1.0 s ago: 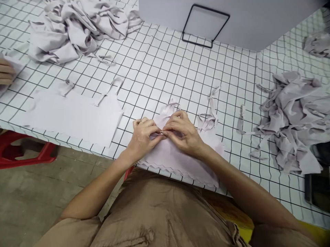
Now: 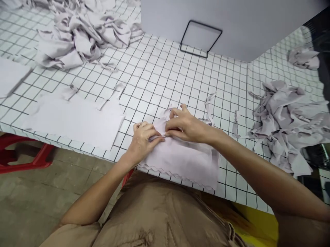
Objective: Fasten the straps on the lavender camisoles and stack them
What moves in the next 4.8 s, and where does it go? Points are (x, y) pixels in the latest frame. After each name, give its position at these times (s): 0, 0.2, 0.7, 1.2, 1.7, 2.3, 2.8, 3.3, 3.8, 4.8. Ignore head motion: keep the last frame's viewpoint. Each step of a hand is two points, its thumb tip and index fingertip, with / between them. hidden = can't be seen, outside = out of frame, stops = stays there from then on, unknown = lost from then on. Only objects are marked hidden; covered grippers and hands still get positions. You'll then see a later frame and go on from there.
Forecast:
lavender camisole: (179, 156) (183, 154) (186, 154) (190, 156) (191, 156) (176, 154) (203, 170) (220, 183) (238, 202) (185, 161)
left hand: (163, 138)/(161, 139) (163, 139)/(160, 135) (162, 137)/(159, 135) (163, 137)/(160, 135) (163, 136)/(159, 135) (160, 127)/(161, 117) (250, 119)/(232, 124) (278, 147)/(267, 139) (297, 165)/(270, 160) (189, 147)/(187, 145)
right hand: (164, 130)/(169, 134) (166, 107)/(175, 114) (171, 113)/(170, 109) (178, 98)/(190, 103) (183, 96)/(188, 103) (209, 96)/(219, 100) (232, 122)/(229, 124) (265, 152)/(258, 147) (285, 162)/(283, 162) (205, 141)/(204, 145)

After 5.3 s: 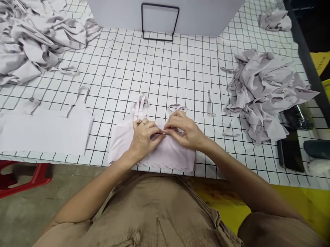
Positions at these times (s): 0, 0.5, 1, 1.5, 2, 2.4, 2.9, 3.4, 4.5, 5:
lavender camisole: (156, 151) (155, 152) (156, 151) (156, 151) (156, 150) (156, 145) (158, 144) (160, 146) (154, 146) (154, 146)
lavender camisole: hidden hidden hidden hidden hidden hidden hidden hidden (269, 95) outside
left hand: (165, 133)/(162, 136) (165, 132)/(161, 136) (165, 133)/(162, 136) (165, 133)/(162, 136) (164, 133)/(162, 136) (164, 136)/(162, 126) (162, 150)/(170, 140) (159, 155)/(168, 141) (138, 141)/(143, 122) (169, 128)/(168, 110)
right hand: (167, 130)/(166, 134) (167, 129)/(165, 134) (166, 130)/(165, 134) (168, 130)/(167, 135) (165, 128)/(171, 137) (171, 99)/(172, 103) (181, 99)/(176, 99) (190, 108)/(190, 98) (253, 105)/(248, 91) unknown

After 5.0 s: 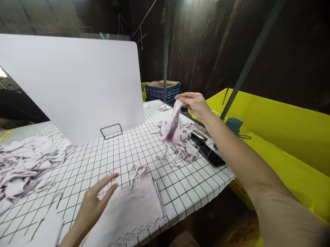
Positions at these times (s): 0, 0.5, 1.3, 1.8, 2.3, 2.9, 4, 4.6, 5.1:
lavender camisole: (174, 125) (147, 147) (88, 161) (89, 170) (92, 166) (101, 155) hidden (92, 152) (81, 160)
left hand: (117, 184)/(118, 174) (142, 140)/(141, 124) (76, 120)/(86, 115) (37, 136)/(48, 132) (74, 144)/(84, 148) (54, 144)/(55, 153) unknown
right hand: (177, 99)/(175, 99) (145, 92)/(139, 90) (88, 148)/(88, 151) (95, 168)/(106, 168) (82, 146)/(98, 143) (117, 122)/(127, 124) (106, 114)/(109, 113) (100, 152)/(102, 149) (81, 147)/(90, 147)

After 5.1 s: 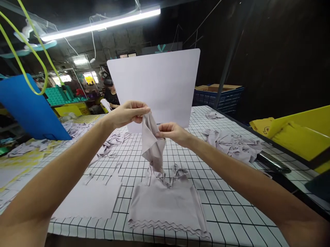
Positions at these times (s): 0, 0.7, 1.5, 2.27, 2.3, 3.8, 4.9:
lavender camisole: (153, 143) (155, 155) (157, 136) (164, 200) (164, 199) (159, 201) (165, 201)
left hand: (153, 110)/(147, 116) (137, 117)/(131, 121) (128, 134)/(127, 134) (131, 205)/(141, 203) (132, 201)/(142, 199) (146, 178)/(149, 175) (148, 179)/(147, 186)
right hand: (155, 133)/(157, 135) (182, 171)/(186, 173) (185, 134)/(187, 135) (188, 200)/(183, 190) (182, 189)/(179, 183) (152, 174)/(145, 171) (152, 175)/(146, 173)

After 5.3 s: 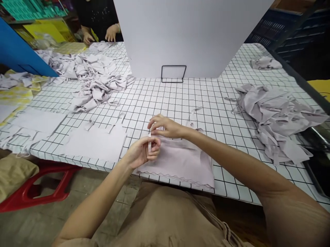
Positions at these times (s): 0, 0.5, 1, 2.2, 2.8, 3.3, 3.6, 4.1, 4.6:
left hand: (156, 138)/(158, 145) (153, 147)/(158, 151) (163, 143)/(161, 142) (164, 147)/(163, 147) (164, 147)/(164, 148) (164, 146)/(163, 148) (164, 147)/(163, 148) (164, 147)/(162, 147) (163, 161)/(163, 141)
right hand: (153, 132)/(152, 135) (160, 128)/(153, 128) (162, 133)/(162, 136) (164, 141)/(164, 144) (164, 142)/(165, 145) (165, 142)/(169, 148) (157, 121)/(163, 127) (156, 120)/(158, 125) (172, 168)/(168, 143)

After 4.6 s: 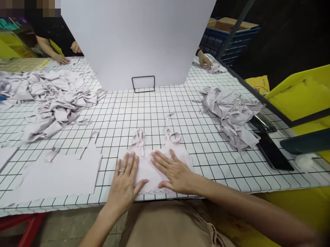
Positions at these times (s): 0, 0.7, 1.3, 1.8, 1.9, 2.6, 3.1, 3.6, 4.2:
lavender camisole: (153, 172) (156, 171) (167, 179) (166, 180) (166, 176) (161, 173) (159, 174) (158, 172) (158, 172)
left hand: (145, 177)/(140, 156) (157, 115)/(158, 109) (162, 151)/(159, 157) (171, 154)/(167, 155) (170, 153)/(166, 154) (170, 161)/(167, 159) (172, 158)/(167, 162) stops
right hand: (154, 182)/(147, 156) (161, 119)/(163, 120) (170, 130)/(165, 132) (165, 153)/(163, 154) (168, 151)/(167, 153) (172, 151)/(173, 155) (169, 155)/(171, 159) stops

